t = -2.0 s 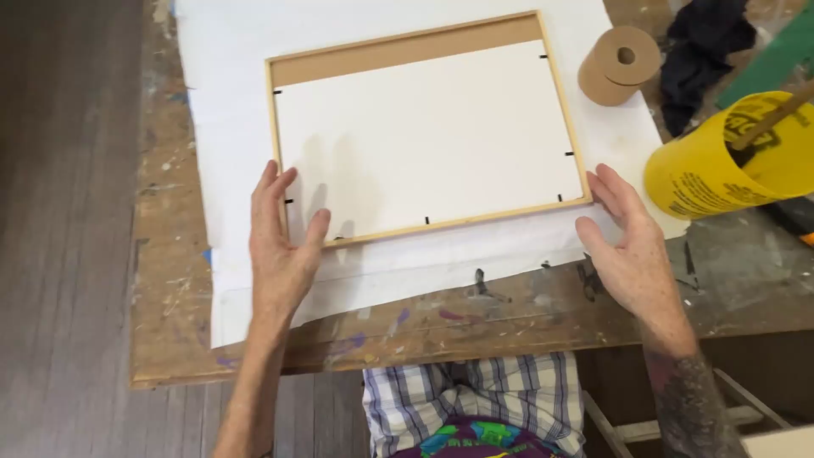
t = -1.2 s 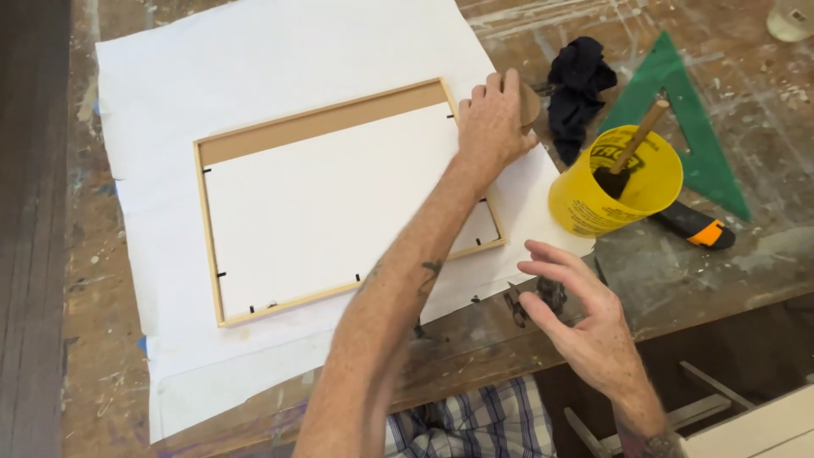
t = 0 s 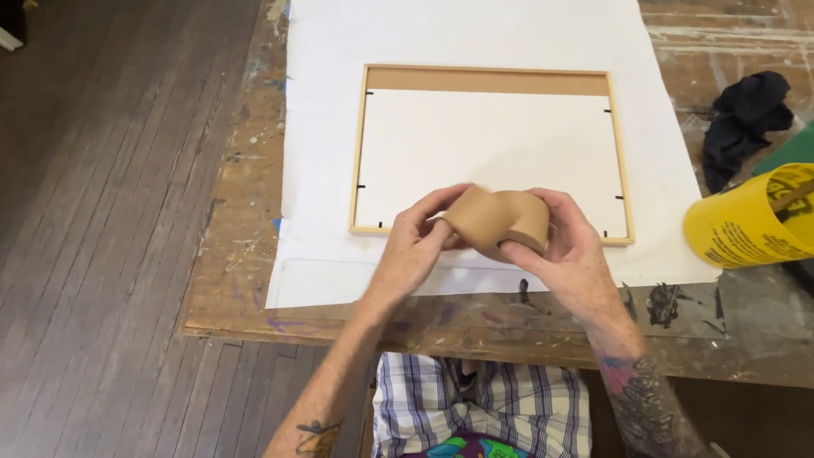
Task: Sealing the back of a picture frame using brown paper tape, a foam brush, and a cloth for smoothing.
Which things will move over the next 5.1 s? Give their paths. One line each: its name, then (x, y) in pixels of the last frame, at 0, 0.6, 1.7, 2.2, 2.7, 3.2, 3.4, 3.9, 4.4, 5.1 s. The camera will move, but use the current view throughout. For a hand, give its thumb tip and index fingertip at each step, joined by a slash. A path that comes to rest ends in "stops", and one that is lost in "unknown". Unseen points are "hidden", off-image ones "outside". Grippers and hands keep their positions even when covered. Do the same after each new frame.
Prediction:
roll of brown paper tape: (515, 225) (489, 207) (482, 198) (480, 199) (479, 200) (504, 200) (593, 207) (681, 217) (682, 217) (719, 206)
left hand: (456, 219)/(475, 185) (358, 194)/(364, 181) (362, 227)/(358, 220) (357, 229)/(356, 223) (358, 226)/(358, 219) (369, 227)/(367, 214) (367, 229)/(371, 205) (370, 228)/(373, 214) (372, 227)/(374, 215) (369, 231)/(364, 223)
right hand: (502, 249)/(524, 193) (475, 239)/(483, 178) (472, 229)/(473, 176) (471, 232)/(470, 180) (469, 231)/(467, 180) (498, 232)/(501, 181) (590, 240)/(593, 189) (675, 242)/(682, 195) (712, 237)/(707, 167) (502, 231)/(498, 225)

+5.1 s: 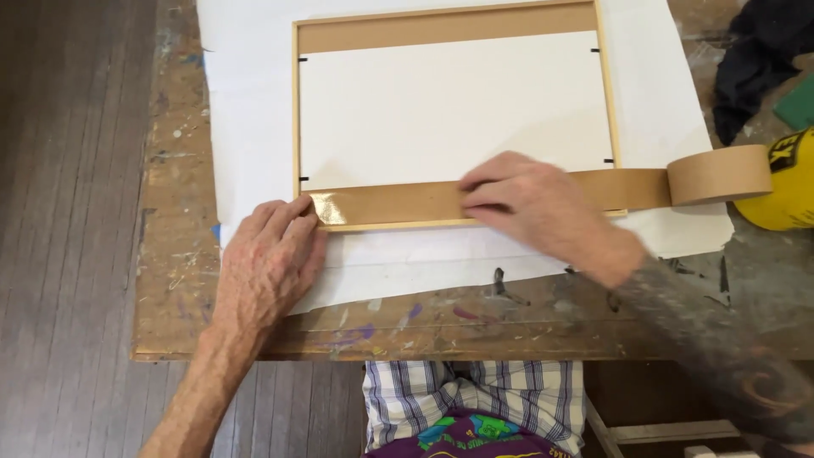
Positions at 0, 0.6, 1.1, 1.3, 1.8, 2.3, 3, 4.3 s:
roll of brown paper tape: (719, 174) (719, 174) (719, 174) (719, 174) (719, 174) (719, 174) (691, 168) (758, 187)
left hand: (323, 230)/(317, 220) (363, 208)/(331, 197) (584, 206)/(585, 197) (574, 194)/(592, 200) (564, 208)/(586, 196) (562, 205)/(586, 195) (578, 180)/(575, 197) (688, 341)/(703, 279)
right hand: (474, 217)/(470, 209) (605, 211)/(600, 195) (607, 203)/(595, 189) (609, 203)/(608, 195) (615, 196)/(616, 186) (607, 171)/(609, 165) (649, 167)/(679, 131) (763, 251)/(754, 224)

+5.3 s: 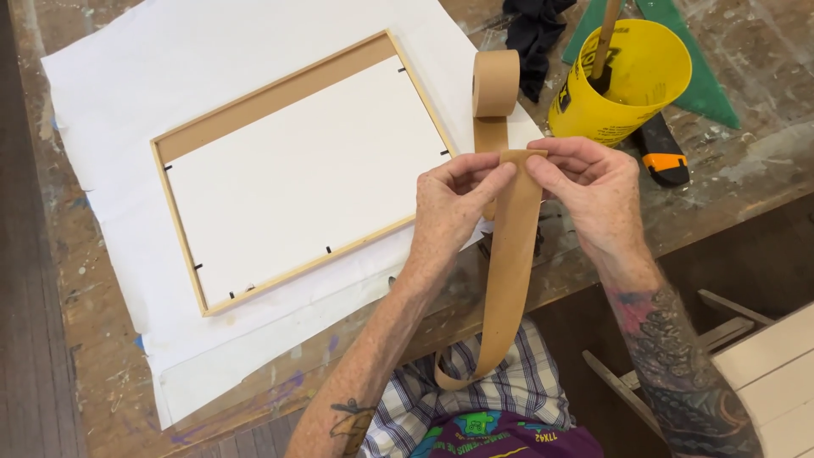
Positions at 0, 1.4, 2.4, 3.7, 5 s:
black and orange utility knife: (660, 150) (660, 150) (660, 150) (660, 150) (717, 243)
left hand: (521, 168)/(506, 156) (502, 179)/(498, 173) (516, 189)/(516, 185) (514, 229)/(512, 207) (490, 226)/(488, 211)
right hand: (528, 161)/(533, 143) (576, 174)/(569, 169) (533, 190)/(534, 180) (522, 213)/(526, 209) (707, 252)/(726, 218)

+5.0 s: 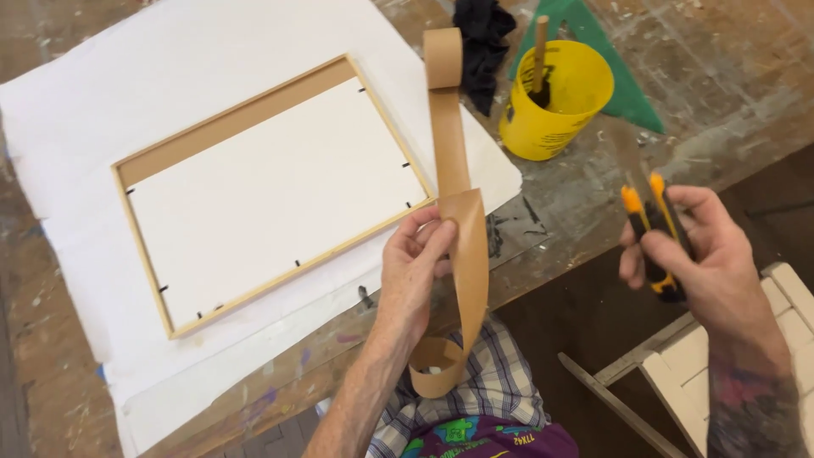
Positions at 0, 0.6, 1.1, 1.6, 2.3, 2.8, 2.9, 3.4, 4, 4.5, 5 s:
roll of brown paper tape: (443, 59) (443, 59) (443, 59) (443, 59) (443, 59) (443, 59) (440, 58) (430, 54) (418, 48) (405, 70) (404, 54)
strip of brown paper tape: hidden hidden hidden hidden (477, 281) (444, 192) (415, 140) (358, 268) (329, 301) (320, 321) (302, 332)
black and orange utility knife: (653, 229) (602, 215) (554, 185) (554, 177) (639, 183) (608, 182) (607, 181) (621, 186) stops
left hand: (451, 225)/(450, 212) (462, 231)/(457, 209) (471, 223)/(468, 213) (473, 217)/(473, 209) (484, 231)/(481, 204) (463, 106)/(450, 70) (433, 47)/outside (350, 183)/(359, 167) (322, 217)/(336, 195) (324, 190)/(348, 180) (313, 200)/(337, 196)
right hand: (644, 237)/(657, 205) (610, 240)/(579, 183) (556, 206)/(524, 164) (559, 201)/(524, 153) (623, 202)/(617, 153) (604, 202)/(592, 154) (595, 199)/(583, 151) (481, 79)/(447, 29) (429, 70)/(438, 12) (424, 67)/(424, 39) (414, 34)/(418, 24)

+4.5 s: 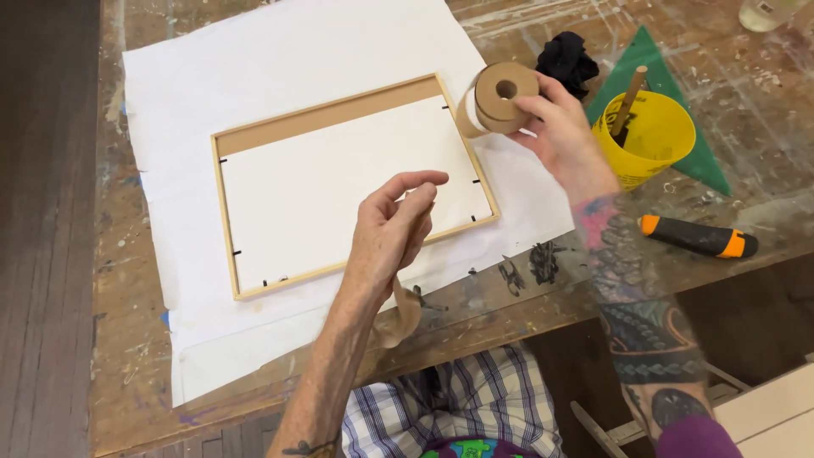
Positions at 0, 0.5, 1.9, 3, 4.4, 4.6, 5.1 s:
strip of brown paper tape: (403, 305) (386, 312) (474, 346) (517, 278) (485, 341) (498, 308) (478, 291)
left hand: (432, 188)/(450, 183) (420, 196)/(437, 196) (441, 267)/(471, 247) (350, 268)/(346, 252) (465, 300)/(471, 281) (444, 297)/(451, 281) (286, 277)/(282, 260)
right hand: (518, 98)/(520, 73) (508, 67)/(511, 60) (449, 297)/(451, 269) (627, 332)/(620, 296) (474, 331)/(487, 310) (501, 349)/(517, 330) (668, 353)/(671, 311)

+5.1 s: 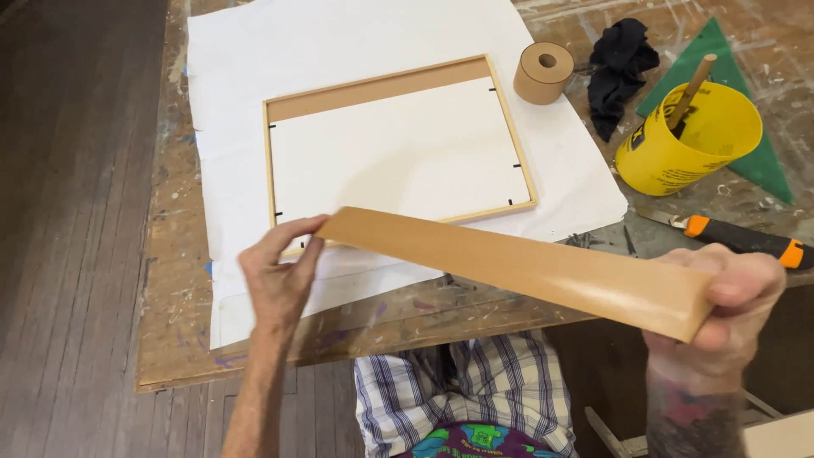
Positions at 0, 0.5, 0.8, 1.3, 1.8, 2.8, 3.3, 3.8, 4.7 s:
strip of brown paper tape: (509, 265) (430, 268) (433, 267) (418, 267) (418, 267) (418, 267) (418, 267) (426, 271) (438, 281)
foam brush with wooden handle: (689, 97) (689, 97) (689, 97) (689, 97) (696, 132) (718, 136) (699, 173) (677, 217) (433, 270)
yellow plastic cup: (687, 140) (687, 140) (687, 140) (679, 139) (687, 154) (697, 157) (721, 140) (665, 158) (665, 158)
left hand: (322, 236)/(320, 218) (281, 287)/(287, 283) (294, 283)/(306, 277) (679, 200)/(653, 83) (683, 189)/(693, 95) (686, 190)/(699, 104) (714, 195)/(685, 88) (432, 316)/(422, 276) (357, 313)/(363, 299)
right hand: (705, 336)/(713, 294) (558, 259)/(552, 228) (550, 258)/(549, 227) (715, 100)/(725, 101) (682, 121)/(702, 133) (711, 137)/(758, 145) unknown

